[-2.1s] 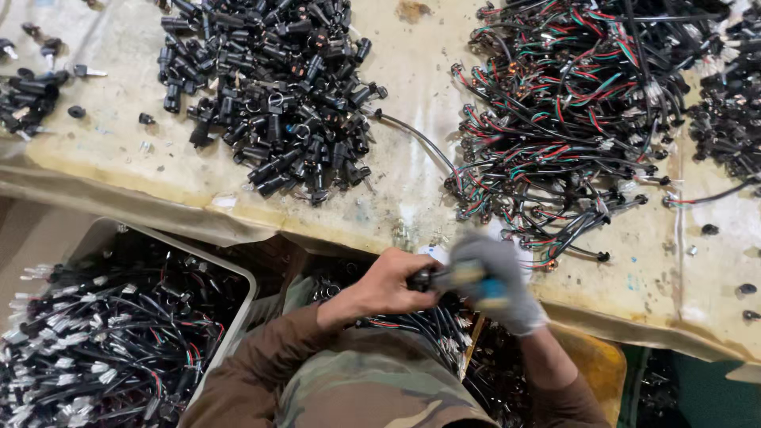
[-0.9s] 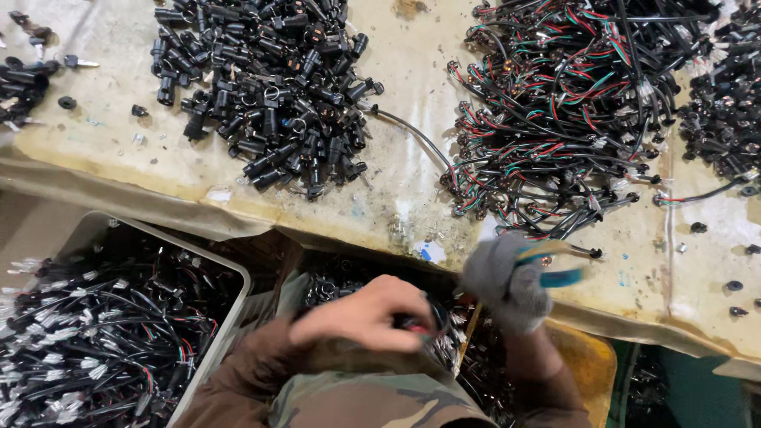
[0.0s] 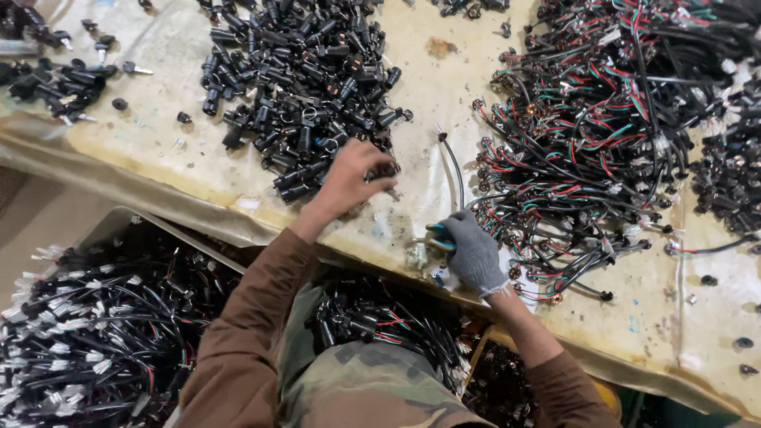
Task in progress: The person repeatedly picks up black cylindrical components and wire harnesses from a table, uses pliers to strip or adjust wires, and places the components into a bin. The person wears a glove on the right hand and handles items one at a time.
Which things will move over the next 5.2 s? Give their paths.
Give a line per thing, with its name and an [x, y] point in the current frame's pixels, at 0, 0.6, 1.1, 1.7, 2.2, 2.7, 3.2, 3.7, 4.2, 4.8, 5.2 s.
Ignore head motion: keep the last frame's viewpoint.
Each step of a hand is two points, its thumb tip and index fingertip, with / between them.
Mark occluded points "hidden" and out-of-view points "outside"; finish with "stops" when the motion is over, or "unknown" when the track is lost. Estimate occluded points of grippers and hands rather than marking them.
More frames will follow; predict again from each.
blue-handled pliers: [440, 235] [480, 247] [470, 295] [491, 340] [493, 211] [442, 247] [446, 254] [449, 306] [523, 319] [507, 232] [485, 213]
black lock cylinder: [379, 171] [412, 266] [426, 290] [429, 350] hidden hidden hidden hidden hidden hidden hidden
black wire harness: [458, 174] [468, 200] hidden hidden [401, 339] hidden hidden hidden hidden hidden hidden
black lock cylinder: hidden hidden hidden hidden hidden [393, 152] [423, 258] [416, 312] [434, 359] [381, 343] hidden
black wire harness: hidden hidden hidden hidden hidden hidden hidden [411, 240] [449, 271] [421, 366] hidden
left hand: [393, 185]/[390, 166] [430, 283]/[432, 271] [438, 317]/[441, 292] [453, 363]/[451, 342] [365, 351]/[393, 327] [389, 162]/[403, 149] [439, 281]/[438, 258] [426, 336]/[429, 315] [443, 376]/[440, 354] [376, 371]/[398, 356] [416, 215]/[421, 193]
right hand: [441, 241]/[438, 225] [448, 251]/[463, 242] [441, 289]/[453, 284] [476, 345]/[464, 346] [485, 207]/[496, 199] [438, 250]/[447, 242] [445, 255]/[454, 240] [427, 311]/[431, 292] [531, 323]/[495, 340] [486, 230]/[491, 223] [480, 215]/[485, 203]

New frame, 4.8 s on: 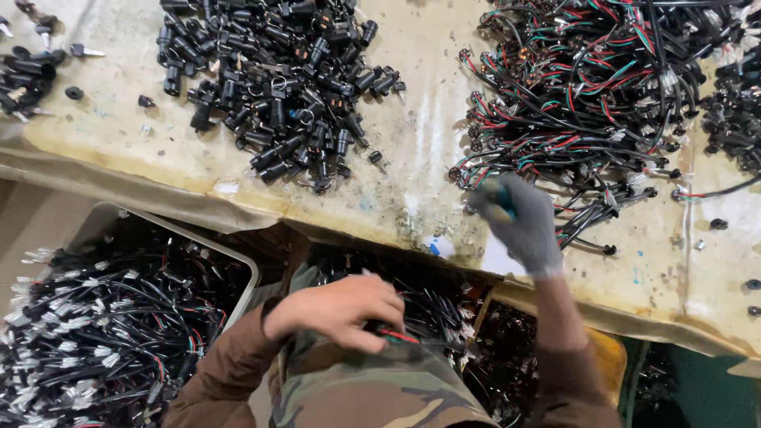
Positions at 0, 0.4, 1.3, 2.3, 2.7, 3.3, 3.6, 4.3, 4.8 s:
blue-handled pliers: [497, 200] [475, 181] [435, 204] [503, 287] [505, 292] [455, 179] [420, 220] [443, 202] [562, 305]
black lock cylinder: hidden hidden [397, 228] [418, 287] [428, 328] hidden hidden hidden hidden
black wire harness: hidden hidden [484, 174] [444, 229] [431, 244] [412, 308] hidden hidden hidden
black lock cylinder: hidden hidden hidden hidden hidden hidden [332, 143] [394, 239] [409, 273]
left hand: [374, 354]/[395, 337] [403, 189]/[406, 166] [394, 228]/[411, 227] [430, 298]/[426, 282] [446, 336]/[437, 320] [364, 327]/[389, 290] [359, 159]/[347, 149] [393, 256]/[405, 244] [424, 288]/[430, 272]
right hand: [476, 200]/[480, 191] [470, 183]/[474, 170] [439, 212]/[437, 199] [450, 295]/[461, 286] [501, 285]/[477, 307] [447, 181]/[445, 171] [423, 217]/[426, 210] [445, 213]/[450, 199] [486, 262]/[497, 259]

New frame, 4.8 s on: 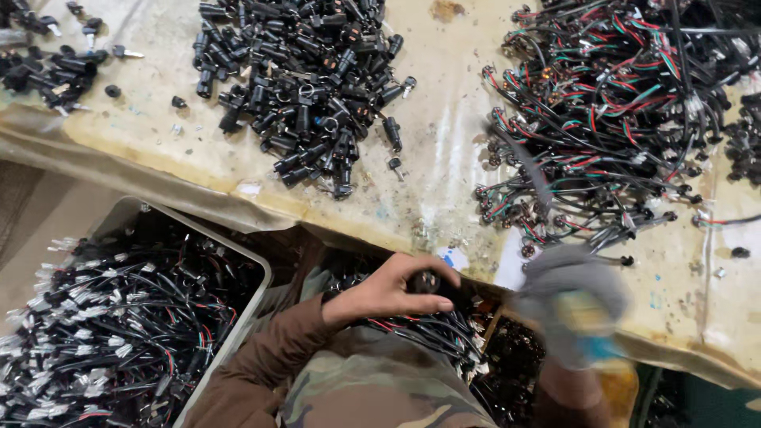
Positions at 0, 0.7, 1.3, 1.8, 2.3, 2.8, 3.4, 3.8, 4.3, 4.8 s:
blue-handled pliers: [583, 326] [535, 325] [522, 342] [487, 184] [436, 222] [446, 221] [501, 293] [464, 281] [550, 337] [507, 192]
black lock cylinder: [424, 282] [442, 343] [436, 341] [388, 304] hidden hidden hidden hidden hidden hidden
black wire harness: [531, 178] [443, 263] [448, 262] [428, 327] hidden hidden hidden hidden hidden hidden
black lock cylinder: [392, 132] [392, 132] [392, 132] [392, 132] [391, 132] [420, 239] [432, 277] [430, 285] [451, 346] [392, 325]
black wire harness: hidden hidden hidden hidden hidden [506, 189] [487, 232] [474, 226] [479, 267] [430, 344]
left hand: [439, 298]/[446, 282] [455, 354]/[448, 337] [455, 354]/[455, 335] [378, 337]/[411, 310] [407, 131]/[401, 109] [423, 255]/[437, 238] [433, 297]/[447, 275] [437, 304]/[438, 281] [460, 363]/[457, 341] [392, 345]/[416, 333]
right hand: [506, 276]/[517, 274] [570, 342]/[513, 346] [503, 347]/[484, 356] [495, 194]/[502, 184] [443, 235]/[444, 220] [443, 227]/[452, 213] [452, 287]/[465, 274] [439, 281]/[451, 273] [542, 345]/[507, 348] [497, 207]/[503, 189]

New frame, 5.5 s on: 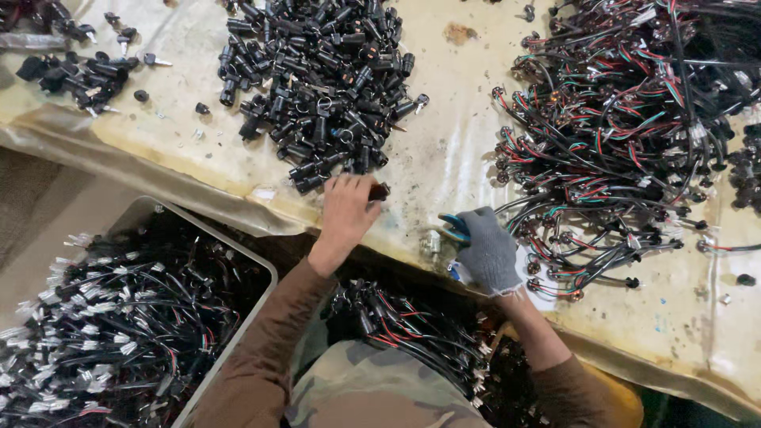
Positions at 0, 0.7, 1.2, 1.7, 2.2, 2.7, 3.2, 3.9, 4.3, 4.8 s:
blue-handled pliers: [453, 228] [455, 229] [462, 306] [554, 312] [563, 304] [528, 223] [456, 234] [500, 314] [474, 312] [555, 330]
black lock cylinder: [375, 191] [419, 255] [426, 303] [451, 336] [421, 325] hidden hidden hidden hidden hidden
black wire harness: [517, 204] [517, 207] [435, 226] [460, 253] [459, 273] hidden hidden hidden hidden hidden
black lock cylinder: hidden hidden hidden hidden hidden [307, 183] [318, 166] [432, 291] [431, 302] [439, 317]
black wire harness: hidden hidden hidden hidden hidden [482, 240] [519, 202] [465, 198] [451, 222] [461, 252]
left hand: [380, 204]/[376, 187] [418, 253]/[427, 263] [439, 327]/[453, 305] [457, 351]/[456, 327] [431, 340]/[445, 321] [317, 204]/[310, 180] [336, 177]/[322, 159] [449, 315]/[454, 293] [441, 325]/[447, 309] [452, 327]/[447, 314]
right hand: [453, 235]/[457, 218] [452, 229]/[462, 222] [455, 321]/[451, 293] [564, 313]/[527, 326] [521, 314]/[512, 309] [503, 221]/[505, 218] [467, 244]/[459, 226] [471, 313]/[466, 296] [461, 320]/[460, 300] [546, 336]/[524, 325]

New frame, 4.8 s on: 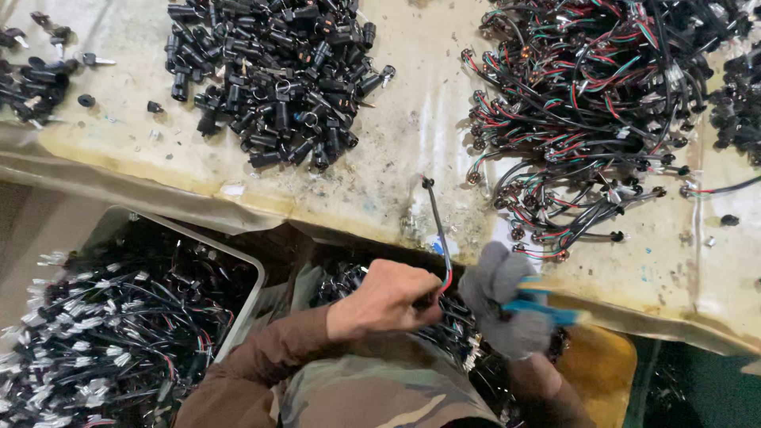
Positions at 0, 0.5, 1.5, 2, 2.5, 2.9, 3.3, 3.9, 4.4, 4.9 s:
blue-handled pliers: [535, 303] [500, 301] [445, 219] [447, 223] [451, 219] [449, 217] [473, 266] [523, 291] [512, 298] [567, 145]
black wire harness: [440, 232] [457, 235] hidden hidden hidden hidden hidden hidden hidden hidden
black lock cylinder: hidden hidden [301, 161] [376, 189] [388, 224] [397, 253] [424, 266] [425, 296] [433, 315] [384, 303]
black wire harness: hidden hidden [503, 157] [492, 168] [495, 165] [485, 165] [453, 197] [413, 236] [423, 240] [428, 313]
left hand: [437, 309]/[431, 296] [445, 329]/[439, 310] [325, 166]/[309, 158] [394, 209]/[390, 183] [369, 176]/[363, 178] [407, 257]/[412, 257] [443, 285]/[444, 261] [438, 307]/[438, 287] [453, 332]/[450, 313] [383, 332]/[406, 304]
right hand: [525, 310]/[505, 300] [476, 321]/[465, 321] [455, 229]/[450, 212] [453, 234]/[446, 208] [449, 227]/[452, 208] [446, 226]/[453, 216] [440, 262]/[449, 255] [479, 292]/[488, 284] [497, 306]/[477, 309] [542, 134]/[563, 130]

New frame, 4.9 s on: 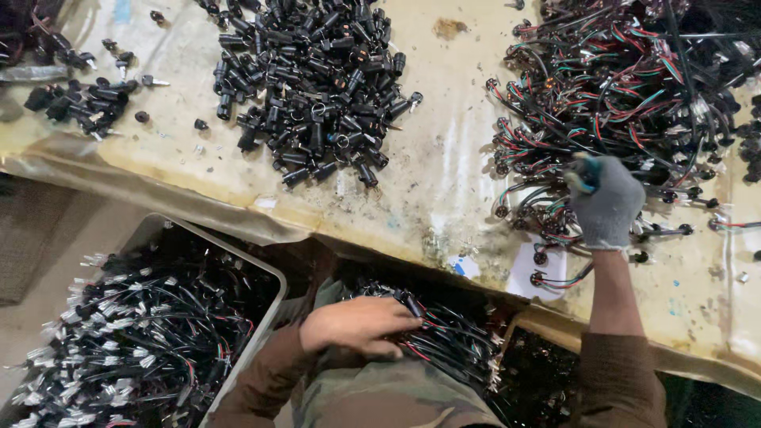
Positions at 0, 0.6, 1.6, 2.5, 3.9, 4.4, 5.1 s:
blue-handled pliers: [584, 176] [471, 243] [474, 312] [545, 328] [450, 243] [486, 298] [534, 318]
black lock cylinder: hidden [368, 176] [437, 314] [455, 322] hidden hidden hidden
black wire harness: hidden [528, 213] [451, 249] [473, 251] hidden hidden hidden
black lock cylinder: hidden hidden hidden hidden [416, 268] [428, 286] [445, 348]
black wire harness: hidden hidden [538, 252] [538, 252] [520, 201] [472, 209] [444, 265]
left hand: [396, 350]/[421, 323] [380, 179]/[366, 162] [453, 339]/[458, 319] [467, 340]/[470, 315] [440, 276]/[425, 246] [441, 306]/[439, 290] [455, 362]/[459, 336]
right hand: [559, 165]/[581, 161] [462, 246]/[475, 231] [458, 320]/[458, 306] [518, 338]/[506, 329] [453, 255]/[456, 234] [450, 290]/[460, 280] [559, 334]/[512, 337]

